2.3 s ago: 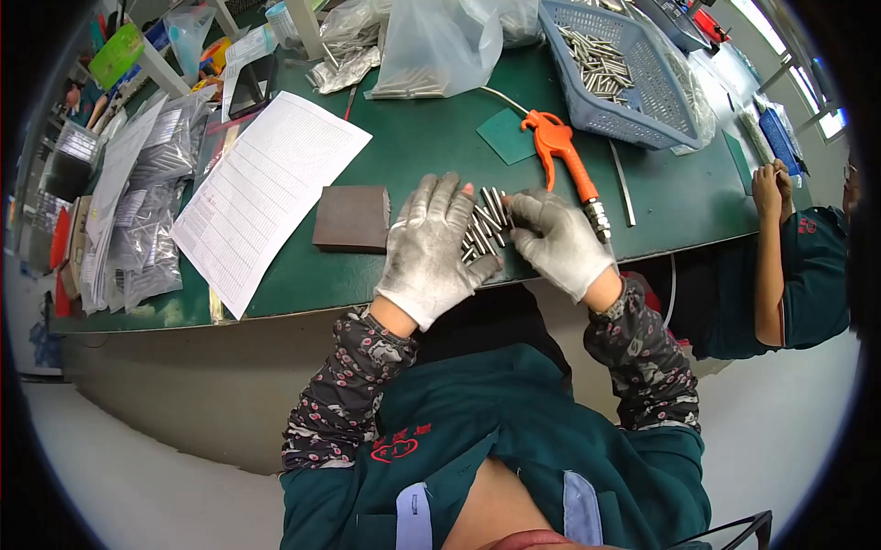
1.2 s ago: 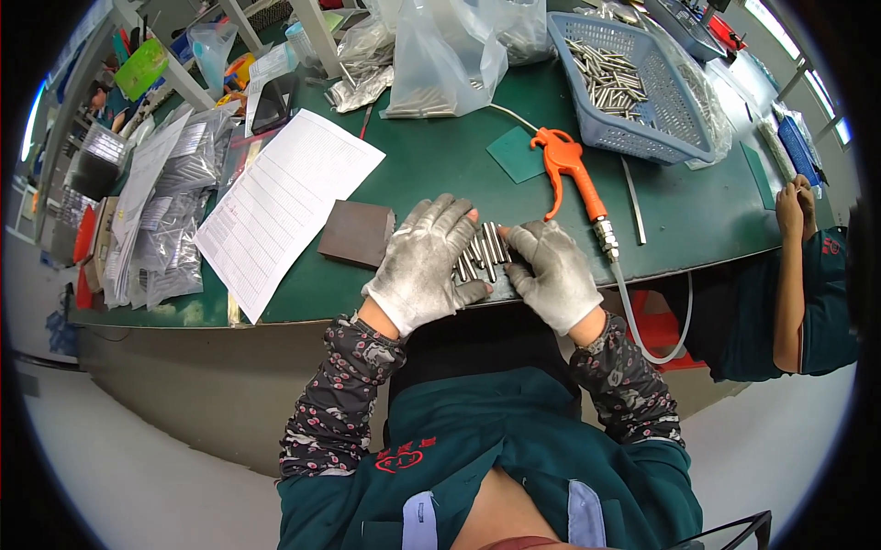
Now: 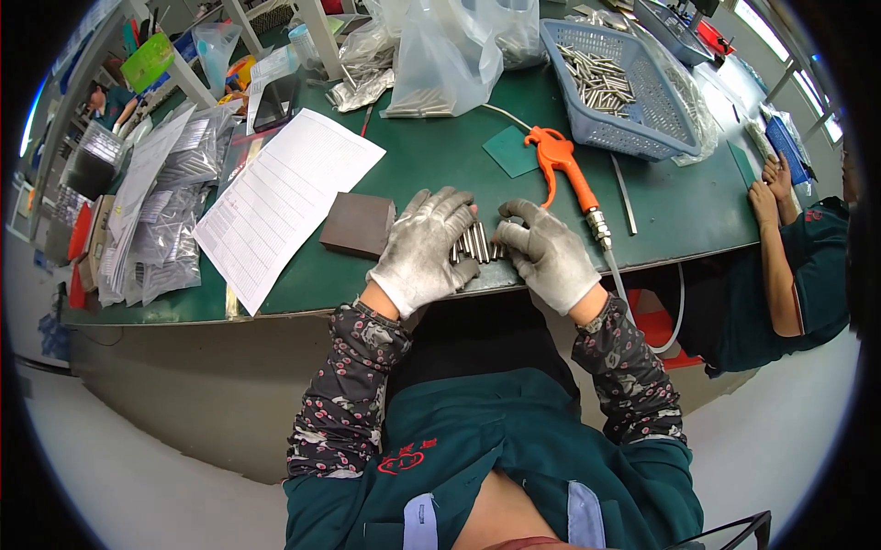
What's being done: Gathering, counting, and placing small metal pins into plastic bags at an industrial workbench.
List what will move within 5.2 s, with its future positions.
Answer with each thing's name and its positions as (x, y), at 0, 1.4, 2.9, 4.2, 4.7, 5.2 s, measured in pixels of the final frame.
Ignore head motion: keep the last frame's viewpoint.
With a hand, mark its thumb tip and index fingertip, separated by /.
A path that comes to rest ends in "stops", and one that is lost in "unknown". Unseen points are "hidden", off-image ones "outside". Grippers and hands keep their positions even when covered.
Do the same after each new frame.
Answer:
bunch of small metal pins: (476, 245) (482, 241) (489, 247) (458, 244) (450, 245) (448, 246)
brown rectangular sanding pad: (358, 224) (351, 226) (349, 228) (342, 229) (343, 230) (335, 230)
left hand: (471, 266)/(473, 212) (470, 254)/(454, 212) (463, 251)/(465, 212) (456, 282)/(438, 200) (453, 267)/(435, 189) (428, 261)/(435, 216)
right hand: (518, 251)/(499, 236) (493, 265)/(501, 225) (495, 273)/(498, 227) (463, 263)/(469, 207) (464, 248)/(459, 220) (464, 264)/(463, 234)

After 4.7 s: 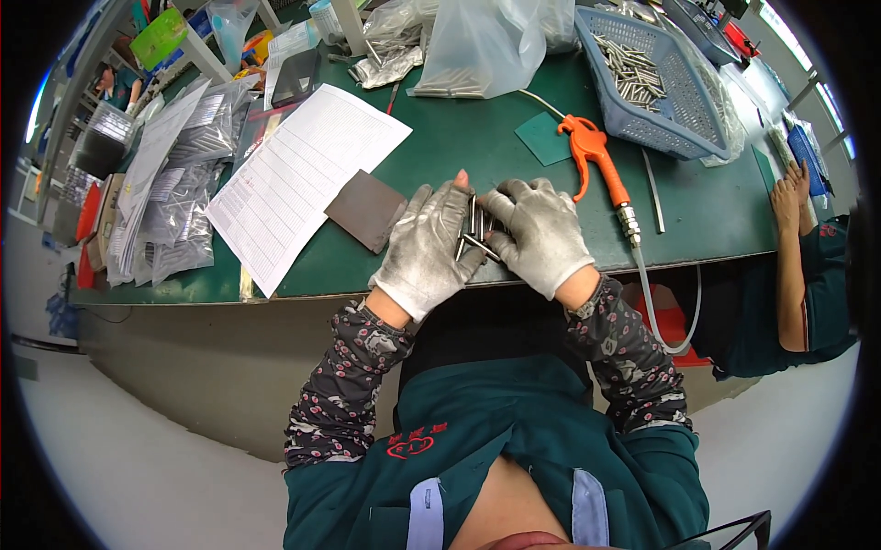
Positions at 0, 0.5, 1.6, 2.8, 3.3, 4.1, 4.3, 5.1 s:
bunch of small metal pins: (478, 231) (476, 232) (517, 233) (521, 237) (509, 239) (436, 233) (434, 230) (433, 241)
brown rectangular sanding pad: (366, 210) (357, 210) (357, 210) (359, 212) (356, 210) (348, 201) stops
left hand: (479, 253)/(465, 173) (454, 247)/(463, 200) (476, 257)/(476, 206) (465, 225)/(493, 191) (444, 227)/(460, 189) (430, 258)/(412, 229) (425, 254)/(409, 229) (410, 241)/(407, 213)
right hand: (492, 235)/(488, 206) (492, 252)/(492, 221) (592, 245)/(585, 235) (544, 276)/(553, 215) (511, 281)/(520, 202) (459, 219)/(438, 208) (458, 214)/(443, 206) (449, 228)/(435, 224)

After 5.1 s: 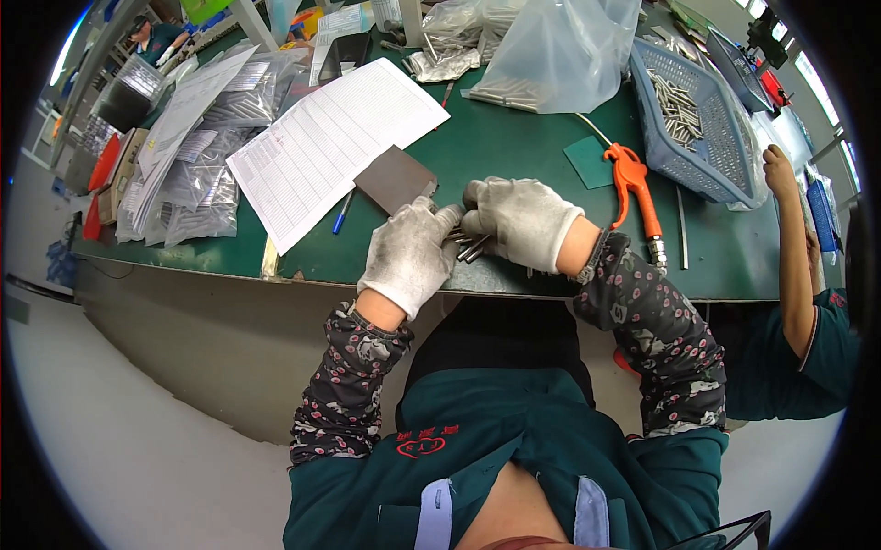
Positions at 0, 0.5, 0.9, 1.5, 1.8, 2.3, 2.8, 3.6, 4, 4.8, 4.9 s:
bunch of small metal pins: (469, 245) (463, 236) (466, 248) (546, 257) (551, 260) (549, 266) (548, 268) (541, 263) stops
brown rectangular sanding pad: (396, 181) (390, 201) stops
left hand: (446, 242)/(447, 214) (411, 258)/(419, 224) (466, 276)/(440, 228) (516, 295)/(518, 207) (535, 297)/(566, 206) (526, 291)/(562, 200) (526, 298)/(556, 208) (491, 298)/(509, 204) (484, 292)/(508, 205) (496, 296)/(519, 212) (501, 308)/(532, 227)
right hand: (488, 235)/(474, 229) (477, 245)/(473, 223) (493, 238)/(476, 226) (597, 263)/(595, 230) (551, 299)/(564, 223) (551, 300)/(558, 229) (553, 307)/(557, 236) (576, 298)/(590, 239) (576, 290)/(589, 241) (585, 296)/(596, 247) (580, 301)/(594, 248)

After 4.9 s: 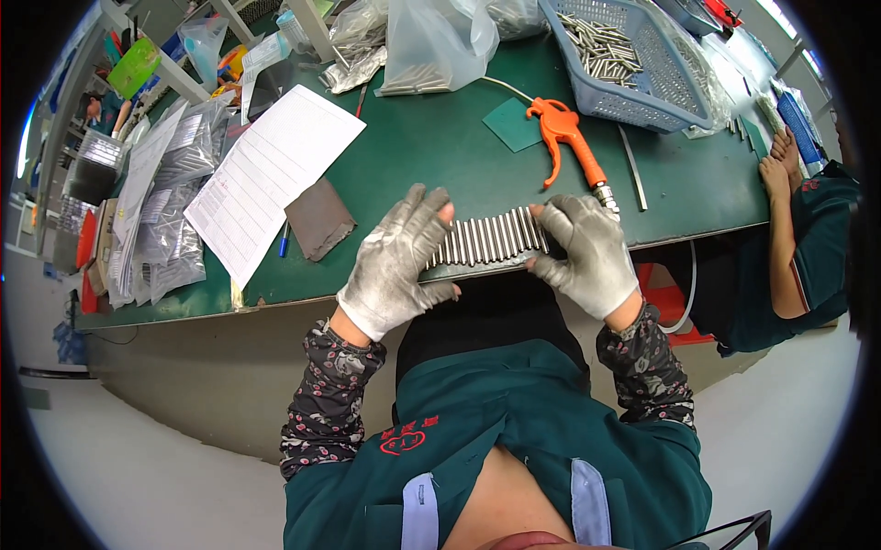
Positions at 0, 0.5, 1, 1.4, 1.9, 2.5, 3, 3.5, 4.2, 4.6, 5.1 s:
bunch of small metal pins: (482, 238) (482, 238) (481, 239) (465, 243) (458, 239) (492, 235) (477, 229) (475, 232) (466, 263) (477, 299) (491, 339)

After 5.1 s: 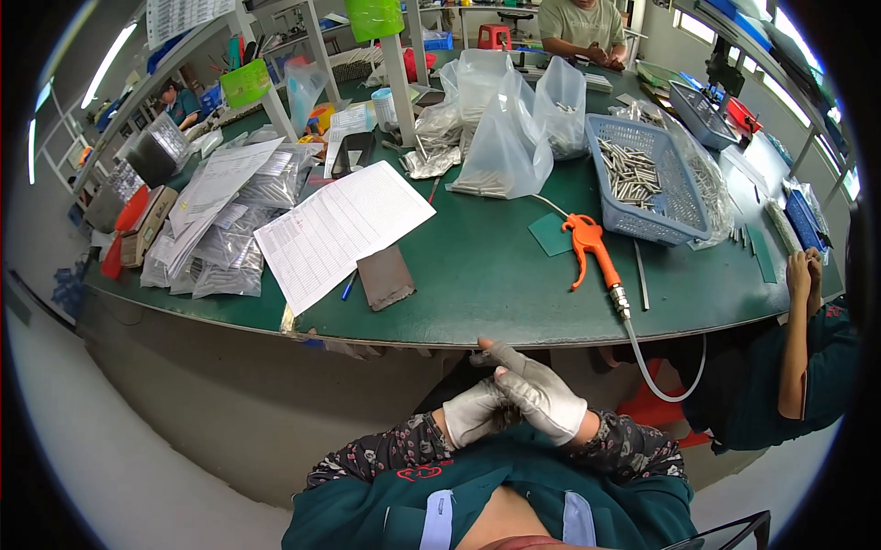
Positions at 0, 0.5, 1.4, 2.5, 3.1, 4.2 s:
bunch of small metal pins: (507, 403) (508, 372) (468, 291) (467, 283) (468, 283) (480, 295)
left hand: (517, 384)/(530, 379) (525, 372)/(533, 360) (488, 310)/(481, 277) (486, 301)/(476, 265) (489, 298)/(479, 260) (496, 314)/(494, 276)
right hand: (498, 374)/(487, 340) (492, 409)/(496, 328) (503, 325)/(504, 289) (492, 271)/(505, 262) (482, 272)/(495, 266) (494, 299)/(494, 277)

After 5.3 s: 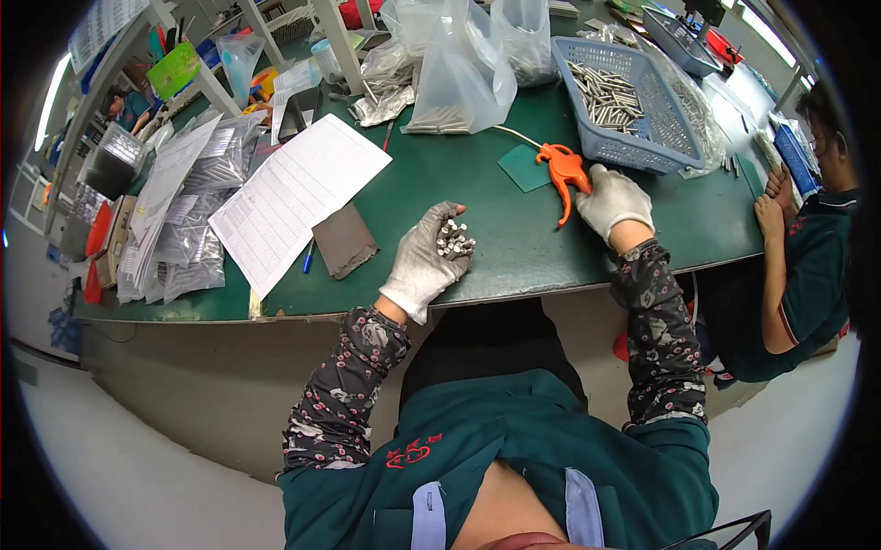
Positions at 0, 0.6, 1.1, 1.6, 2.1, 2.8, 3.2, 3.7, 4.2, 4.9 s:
bunch of small metal pins: (456, 239) (451, 247) (454, 249) (454, 249) (450, 252) (449, 205) (476, 218) (488, 226) (488, 215) (480, 212)
orange air blow gun: (567, 170) (612, 250) (601, 312) (608, 299) (597, 192) (576, 177) stops
left hand: (470, 260)/(460, 210) (466, 268)/(463, 236) (469, 273)/(467, 238) (464, 270)/(466, 234) (466, 276)/(461, 242) (477, 210)/(464, 189) (510, 229)/(480, 189) (515, 247)/(496, 193) (517, 252)/(458, 185) (341, 244)/(301, 221)
right hand: (583, 194)/(596, 180) (610, 295)/(578, 261) (591, 342)/(588, 318) (599, 330)/(597, 294) (590, 219)/(609, 200) (503, 208)/(479, 229) (500, 195)/(466, 192) (498, 190)/(478, 193) (497, 172)/(494, 179) (469, 198)/(477, 191)

